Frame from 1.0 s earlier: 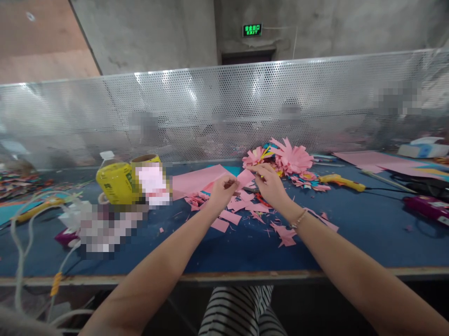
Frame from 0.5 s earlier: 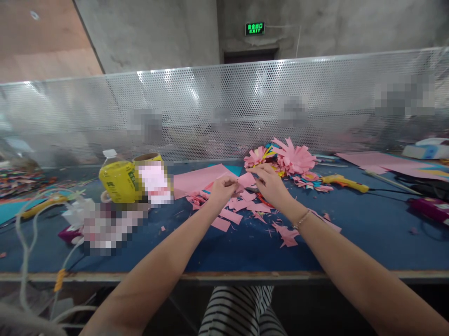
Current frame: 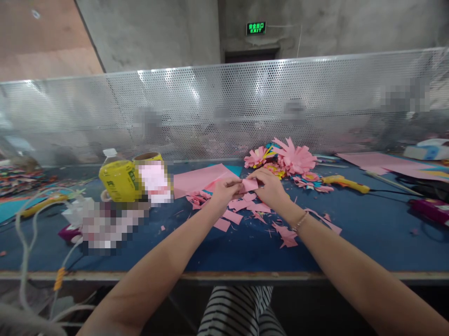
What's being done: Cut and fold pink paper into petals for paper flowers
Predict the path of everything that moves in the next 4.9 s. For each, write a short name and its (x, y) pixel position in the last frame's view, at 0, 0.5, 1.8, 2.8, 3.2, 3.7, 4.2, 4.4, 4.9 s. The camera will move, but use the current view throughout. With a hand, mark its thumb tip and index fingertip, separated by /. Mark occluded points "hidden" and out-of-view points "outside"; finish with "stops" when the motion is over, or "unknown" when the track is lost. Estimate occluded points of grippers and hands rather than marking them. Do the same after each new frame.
small pink paper piece: (249, 185) (249, 185) (247, 182) (242, 181) stops
left hand: (245, 186)/(244, 183) (246, 182)/(246, 179) (243, 179)/(243, 176) (239, 177)/(238, 178) (242, 179)/(240, 178) (244, 183)/(242, 182) (245, 184)/(243, 183) (241, 181)/(241, 183) (239, 178)/(240, 182)

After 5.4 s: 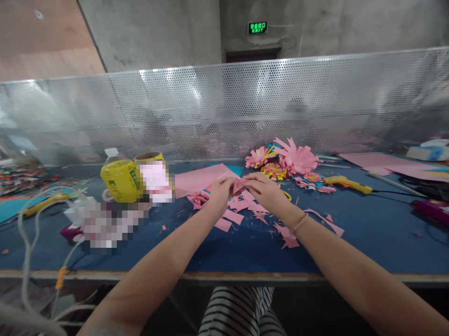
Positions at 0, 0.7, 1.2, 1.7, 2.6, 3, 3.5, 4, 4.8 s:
right hand: (248, 187)/(240, 186) (251, 179)/(249, 178) (245, 182)/(250, 186) (247, 184)/(250, 185) (247, 185)/(248, 184) (244, 189)/(244, 190) (245, 185)/(247, 187) (243, 186)/(251, 196) (252, 185)/(248, 177)

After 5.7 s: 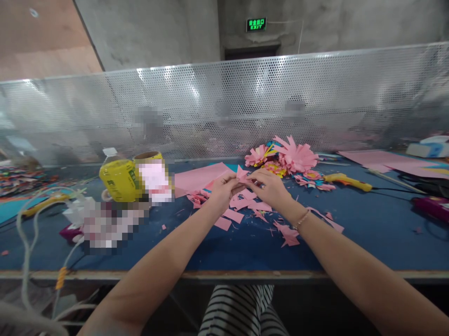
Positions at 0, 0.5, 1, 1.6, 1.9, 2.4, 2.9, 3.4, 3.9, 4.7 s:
small pink paper piece: (241, 175) (244, 175) (247, 176) (249, 178) (249, 179) (249, 181) (246, 179) (246, 183) (241, 177) (241, 178)
left hand: (241, 180)/(241, 178) (244, 180)/(245, 178) (248, 180)/(249, 178) (246, 179)/(248, 180) (247, 181)/(249, 182) (251, 181)/(247, 186) (247, 180)/(245, 187) (244, 182)/(243, 182) (241, 178)/(240, 179) (246, 182)/(243, 182)
right hand: (248, 182)/(244, 181) (249, 178)/(250, 180) (252, 175)/(254, 180) (254, 172)/(252, 172) (249, 179)/(250, 181) (253, 172)/(252, 181) (248, 182)/(252, 187) (253, 181)/(247, 181) (250, 180)/(249, 179) (250, 184)/(250, 184)

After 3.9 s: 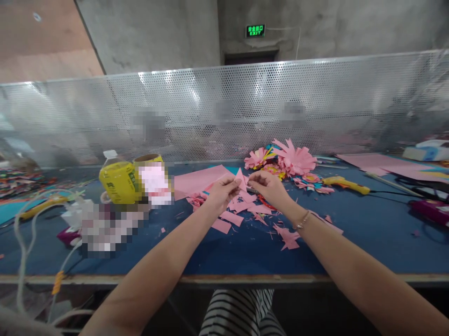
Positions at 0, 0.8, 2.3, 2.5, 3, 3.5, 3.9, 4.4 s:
right hand: (250, 183)/(249, 181) (250, 186)/(250, 186) (251, 185)/(247, 188) (250, 187)/(243, 187) (250, 187)/(247, 189) (249, 184)/(256, 193) (251, 188)/(251, 193) (251, 184)/(249, 182)

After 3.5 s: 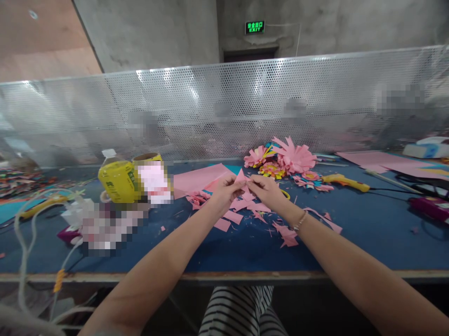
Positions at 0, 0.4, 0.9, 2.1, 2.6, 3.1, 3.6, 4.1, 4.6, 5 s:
right hand: (247, 183)/(255, 192) (250, 187)/(250, 192) (249, 183)/(248, 180) stops

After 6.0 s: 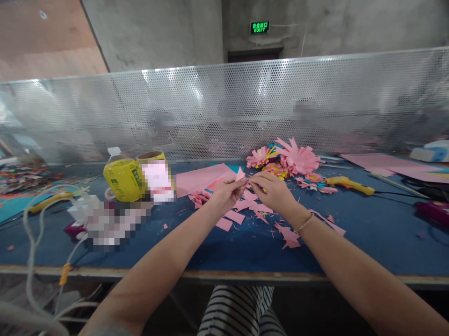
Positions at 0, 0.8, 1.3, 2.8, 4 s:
left hand: (246, 180)/(245, 180) (245, 180)/(242, 184) (247, 188)/(247, 190) (246, 180)/(242, 185) (249, 187)/(250, 187)
right hand: (254, 185)/(246, 185) (255, 188)/(246, 187) (249, 184)/(257, 193) (248, 182)/(250, 192) (249, 183)/(249, 184)

